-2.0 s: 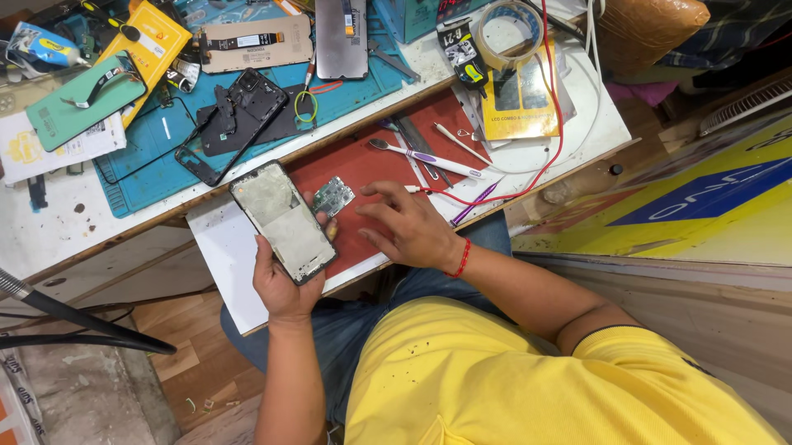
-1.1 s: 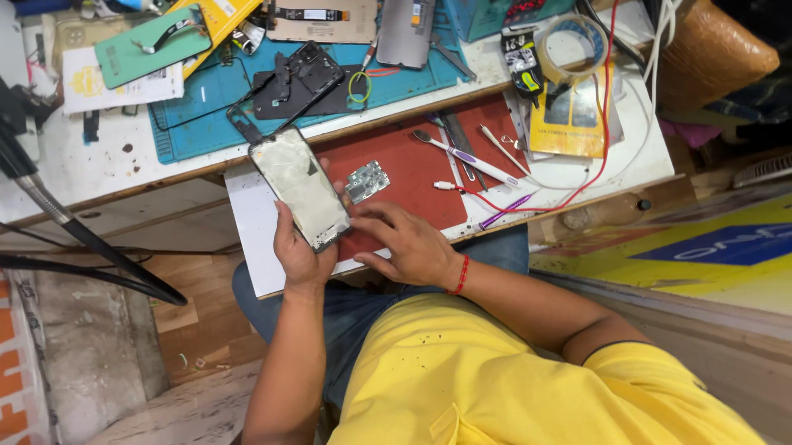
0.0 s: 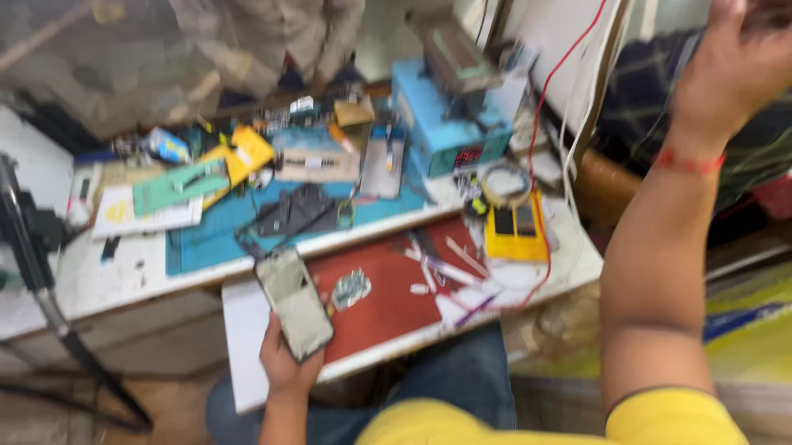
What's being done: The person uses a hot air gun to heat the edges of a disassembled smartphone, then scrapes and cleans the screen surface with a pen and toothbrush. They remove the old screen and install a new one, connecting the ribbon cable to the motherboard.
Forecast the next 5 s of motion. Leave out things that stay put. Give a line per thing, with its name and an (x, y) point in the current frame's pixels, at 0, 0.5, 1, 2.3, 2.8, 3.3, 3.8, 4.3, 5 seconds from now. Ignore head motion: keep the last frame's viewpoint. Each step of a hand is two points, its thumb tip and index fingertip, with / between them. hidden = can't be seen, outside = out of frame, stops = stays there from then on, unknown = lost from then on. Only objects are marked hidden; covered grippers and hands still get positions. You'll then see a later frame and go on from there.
disassembled smartphone frame: (295, 303) (295, 315) (319, 330) (311, 342) (319, 350) (308, 340) (314, 344) (309, 344) (313, 331)
blue electric glue remover tool: hidden hidden (517, 258) (420, 375) (418, 373) (411, 388) (410, 389) (411, 388) (401, 401)
left hand: (269, 308)/(294, 276) (272, 327)/(300, 292) (287, 328)/(322, 310) (271, 345)/(293, 336) (272, 345)/(289, 349) (266, 348)/(290, 334) (271, 342)/(293, 334) (270, 342)/(289, 336) (269, 331)/(293, 321)

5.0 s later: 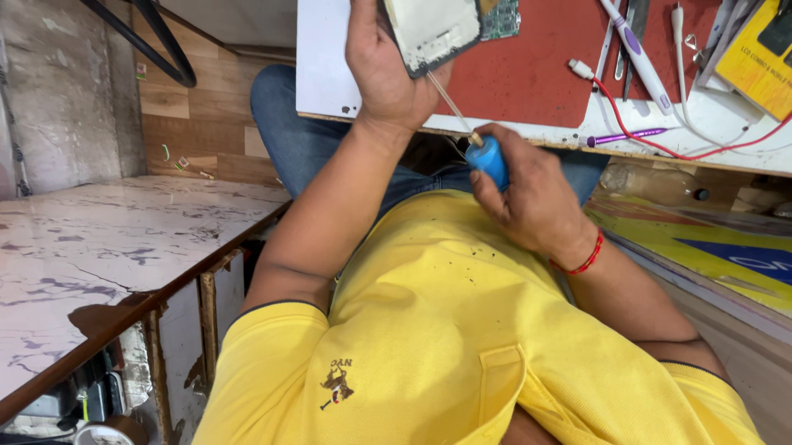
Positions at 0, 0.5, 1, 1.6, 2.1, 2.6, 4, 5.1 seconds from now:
disassembled smartphone frame: (428, 17) outside outside outside outside outside outside outside
blue electric glue remover tool: (489, 163) (462, 193) (456, 191) (452, 169) (453, 157) (458, 170) (477, 163) (521, 189)
left hand: outside outside outside outside outside outside (454, 31)/outside (437, 42)/outside
right hand: (475, 174)/(480, 131) (449, 173)/(437, 147) (444, 168)/(431, 140) (436, 163)/(440, 126) (438, 158)/(444, 121) (440, 147)/(438, 119) (478, 116)/(443, 86) (567, 108)/(474, 100)

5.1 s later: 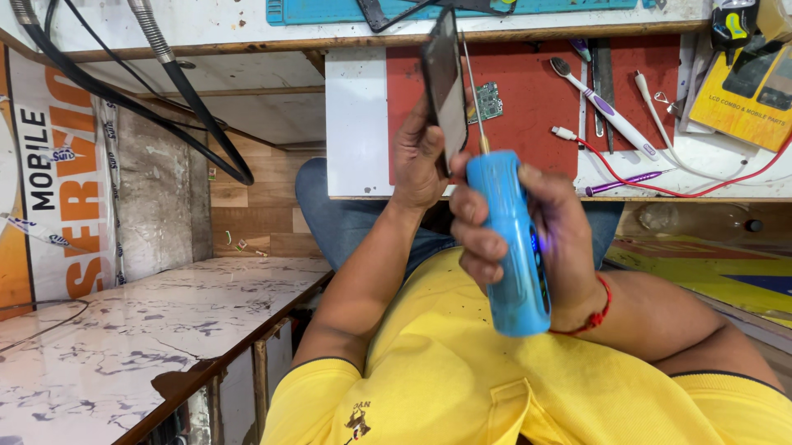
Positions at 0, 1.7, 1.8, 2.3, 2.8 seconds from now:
disassembled smartphone frame: (445, 89) (418, 123) (419, 123) (430, 121) (424, 112)
blue electric glue remover tool: (507, 237) (633, 63) (631, 64) (598, 95) (563, 124)
left hand: (434, 129)/(445, 78) (395, 100)/(432, 120) (395, 101)/(430, 118) (399, 99)/(434, 118) (380, 97)/(432, 108)
right hand: (532, 170)/(459, 172) (626, 90)/(607, 45) (625, 93)/(601, 48) (593, 114)/(580, 67) (563, 137)/(554, 95)

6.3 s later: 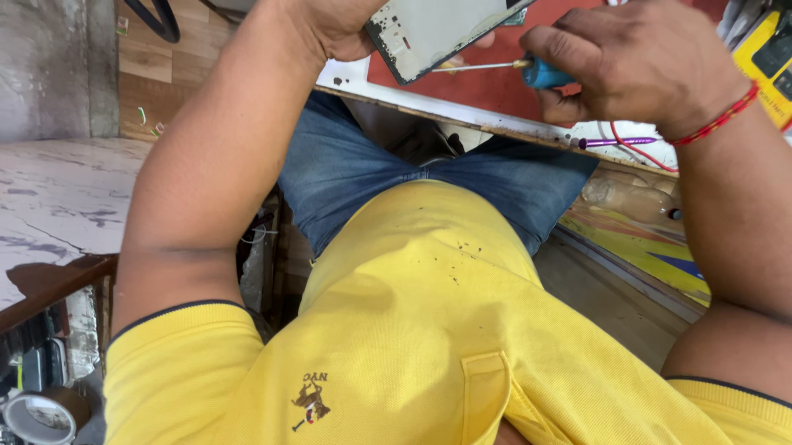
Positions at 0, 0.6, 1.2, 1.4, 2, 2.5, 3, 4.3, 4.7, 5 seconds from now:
disassembled smartphone frame: (448, 19) outside outside outside outside outside outside outside outside outside
blue electric glue remover tool: (552, 72) (540, 75) (519, 101) (548, 91) (531, 99) (501, 93) (496, 118) (467, 158) (536, 107) (538, 111)
right hand: (547, 77)/(538, 42) (538, 82)/(530, 37) (501, 112)/(507, 60) (531, 104)/(543, 48) (514, 114)/(513, 60) (482, 101)/(495, 48) (474, 126)/(488, 80) (451, 170)/(452, 123) (525, 115)/(524, 69) (527, 116)/(524, 71)

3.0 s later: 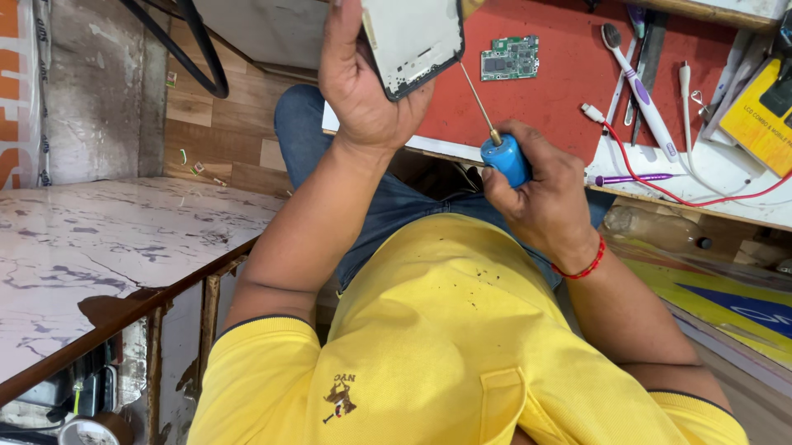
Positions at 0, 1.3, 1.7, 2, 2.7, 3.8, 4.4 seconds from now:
disassembled smartphone frame: (412, 27) (421, 41) (446, 52) (442, 62) (466, 56) outside outside
blue electric glue remover tool: (506, 161) (481, 196) (542, 151) (543, 154) (519, 149) (458, 184) (460, 155)
left hand: (345, 6)/(380, 0) (367, 27)/(391, 16) (396, 14)/(437, 22) (394, 15)/(444, 32) (427, 6)/(493, 21) outside (400, 16)/outside
right hand: (486, 168)/(497, 129) (467, 206)/(467, 166) (533, 158)/(529, 120) (534, 159)/(529, 121) (511, 159)/(504, 119) (438, 168)/(434, 137) (441, 122)/(430, 93)

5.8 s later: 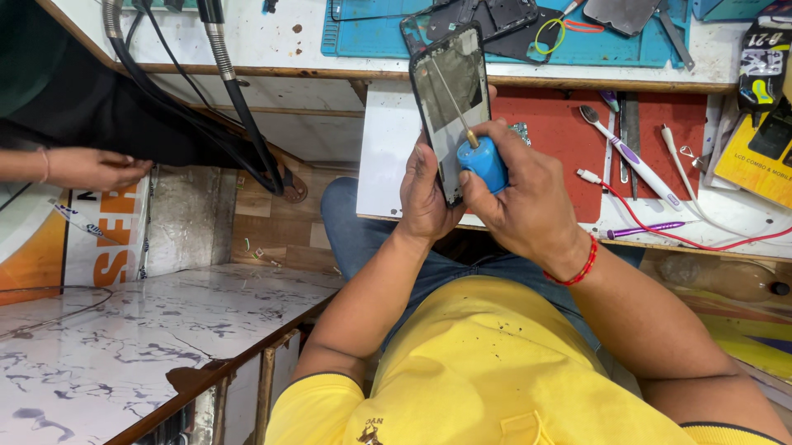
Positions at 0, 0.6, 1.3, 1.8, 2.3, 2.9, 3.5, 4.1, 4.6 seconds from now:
disassembled smartphone frame: (454, 111) (455, 114) (452, 158) (444, 165) (446, 163) (455, 175) (463, 174) (453, 157) (450, 151)
blue electric glue remover tool: (484, 166) (492, 163) (584, 133) (658, 109) (651, 126) (629, 145) (613, 155) (608, 143) (591, 153)
left hand: (418, 149)/(459, 97) (420, 146)/(458, 102) (414, 132)/(465, 148) (414, 141)/(460, 165) (421, 142)/(456, 173) (445, 166)/(460, 191) (452, 165)/(466, 186) (424, 136)/(458, 152) (413, 131)/(462, 136)

